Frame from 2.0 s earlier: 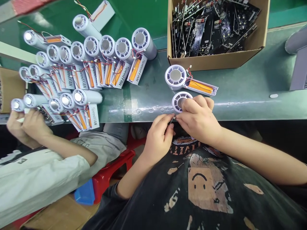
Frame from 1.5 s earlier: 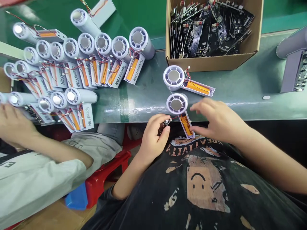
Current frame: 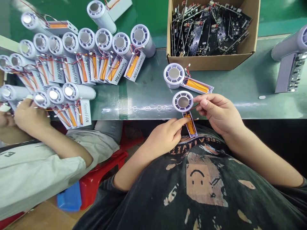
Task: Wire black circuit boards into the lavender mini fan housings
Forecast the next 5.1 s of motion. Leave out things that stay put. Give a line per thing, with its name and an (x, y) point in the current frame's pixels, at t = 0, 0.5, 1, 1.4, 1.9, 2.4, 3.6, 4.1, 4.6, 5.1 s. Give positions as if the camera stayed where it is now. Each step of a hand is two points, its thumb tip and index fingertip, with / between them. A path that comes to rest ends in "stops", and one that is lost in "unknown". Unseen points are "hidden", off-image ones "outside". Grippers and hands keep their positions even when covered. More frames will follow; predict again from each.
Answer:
lavender mini fan housing: (185, 109) (185, 108) (186, 105) (185, 104) (184, 105) (186, 105) (186, 108) (185, 108) (185, 103) (185, 104)
left hand: (179, 130)/(189, 120) (177, 125)/(181, 118) (181, 125)/(182, 125) (180, 125)/(181, 127) (177, 125)/(178, 114) (178, 126)/(182, 115) (174, 126)/(174, 112) (171, 124)/(172, 113) (178, 123)/(181, 121) (178, 120)/(178, 126)
right hand: (198, 102)/(195, 102) (186, 121)/(185, 124) (185, 123)/(182, 126) (186, 123)/(185, 127) (187, 116)/(187, 123) (186, 115)/(189, 124) (197, 120)/(193, 120) (191, 120)/(188, 120) (188, 122)/(185, 120) (184, 121)/(179, 124)

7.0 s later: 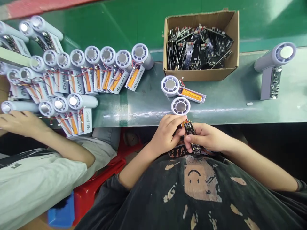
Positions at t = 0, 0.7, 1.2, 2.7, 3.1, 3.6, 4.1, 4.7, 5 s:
lavender mini fan housing: (181, 111) (177, 113) (176, 115) (177, 110) (180, 116) (185, 115) (185, 117) (186, 116) (198, 115)
black circuit board: (192, 136) (182, 131) (181, 128) (184, 124) (192, 121) (194, 123) (197, 122) (196, 121) (213, 124)
left hand: (181, 131)/(188, 116) (169, 124)/(175, 122) (170, 124)/(172, 123) (170, 125)/(175, 117) (174, 132)/(182, 122) (180, 115)/(186, 101) (183, 121)/(184, 104) (184, 119)/(184, 102) (180, 124)/(177, 105)
right hand: (183, 138)/(184, 138) (179, 136)/(181, 136) (182, 132)/(184, 136) (183, 129)/(185, 129) (195, 123)/(189, 115) (194, 126)/(192, 117) (194, 122)/(192, 116) (191, 125)/(197, 105) (212, 123)/(211, 114)

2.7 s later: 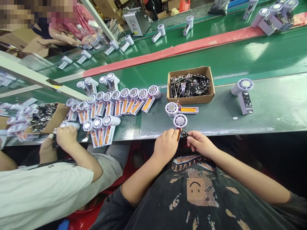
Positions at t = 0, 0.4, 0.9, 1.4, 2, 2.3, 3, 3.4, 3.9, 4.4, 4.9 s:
lavender mini fan housing: (179, 125) (182, 129) (185, 127) (186, 129) (187, 129) (197, 128) (222, 94) stops
black circuit board: (186, 135) (192, 132) (194, 134) (196, 134) (195, 133) (209, 134) hidden hidden hidden hidden hidden
lavender mini fan housing: (177, 109) (177, 109) (177, 109) (177, 109) (177, 109) (177, 109) (177, 109) (176, 122) stops
black circuit board: hidden hidden hidden hidden hidden hidden hidden hidden (204, 83) (158, 133) (171, 135)
left hand: (174, 137)/(178, 131) (178, 141)/(184, 133) (182, 129)/(185, 117) (185, 133)/(184, 120) (185, 132)/(184, 118) (182, 135)/(178, 118) (168, 115)/(167, 103) (173, 129)/(172, 114) (171, 129)/(167, 116) (165, 132)/(167, 134) (176, 133)/(177, 132)
right hand: (185, 138)/(187, 139) (194, 134)/(189, 128) (193, 137)/(192, 130) (194, 134)/(191, 129) (191, 137)/(194, 120) (208, 133)/(206, 126) (220, 113)/(221, 103) (209, 98)/(197, 95) (202, 87)/(197, 91) (184, 128)/(181, 127) (179, 132)/(178, 133)

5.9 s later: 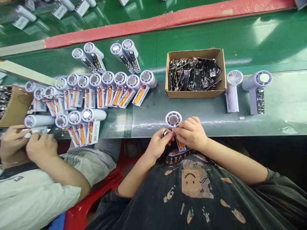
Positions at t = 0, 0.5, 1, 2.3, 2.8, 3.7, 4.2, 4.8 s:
lavender mini fan housing: (175, 123) (173, 123) (175, 122) (175, 124) (178, 125) (181, 122) stops
black circuit board: (165, 134) (167, 135) (170, 138) (168, 138) (169, 137) (173, 136) (174, 136) (174, 131)
left hand: (172, 134)/(172, 136) (167, 138)/(170, 132) (170, 138)/(175, 130) (171, 140)/(175, 131) (170, 139)/(173, 130) (176, 139)/(176, 130) (175, 138)/(179, 129) (175, 133)/(178, 126)
right hand: (175, 131)/(173, 131) (176, 131)/(174, 133) (176, 130)/(179, 137) (179, 132)/(177, 125) (185, 121)/(185, 121) (181, 129)/(183, 135) (182, 130)/(183, 137) (180, 128)/(181, 134)

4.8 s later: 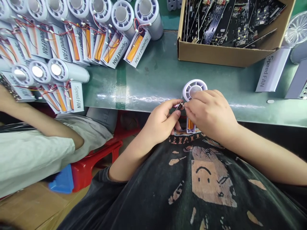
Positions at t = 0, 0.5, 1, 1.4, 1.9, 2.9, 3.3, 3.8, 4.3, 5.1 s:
lavender mini fan housing: (193, 97) (192, 100) (192, 99) (193, 97) (192, 97) (193, 103) (193, 101) stops
black circuit board: (179, 107) (177, 107) (178, 110) (179, 111) (180, 113) (177, 114) (179, 114) (178, 114) (179, 116) (180, 120)
left hand: (181, 111)/(185, 103) (179, 110)/(182, 103) (179, 111)/(183, 105) (181, 115)/(187, 104) (182, 116)/(190, 104) (178, 119)/(183, 110) (182, 117)/(188, 107) (181, 117)/(186, 106) (184, 118)/(189, 107) (183, 125)/(192, 103)
right hand: (188, 105)/(188, 114) (190, 108)/(187, 110) (190, 109)/(188, 114) (190, 106)/(191, 114) (189, 105)/(189, 109) (200, 110)/(201, 111) (194, 114)/(191, 117) (194, 110)/(191, 114) (193, 109)/(194, 117) (194, 111)/(201, 113)

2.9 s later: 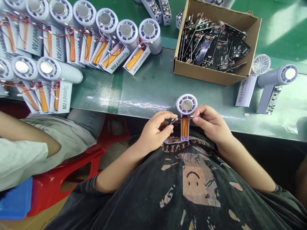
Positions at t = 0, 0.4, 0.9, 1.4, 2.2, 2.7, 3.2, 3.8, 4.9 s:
black circuit board: (171, 121) (173, 121) (172, 121) (173, 123) (175, 127) (196, 126) (188, 131) (186, 129) (182, 125)
left hand: (172, 126)/(177, 118) (176, 124)/(182, 115) (175, 124)/(180, 114) (177, 125)/(182, 116) (177, 132)/(186, 112) (177, 126)/(190, 111) (183, 123)/(187, 120) (176, 124)/(180, 121) (168, 130)/(174, 125)
right hand: (192, 118)/(193, 120) (187, 122)/(185, 124) (187, 118)/(184, 121) (186, 117)/(187, 125) (187, 119)/(193, 122) (188, 130)/(184, 128) (183, 136)/(176, 136) (184, 134)/(184, 137) (181, 129)/(185, 137)

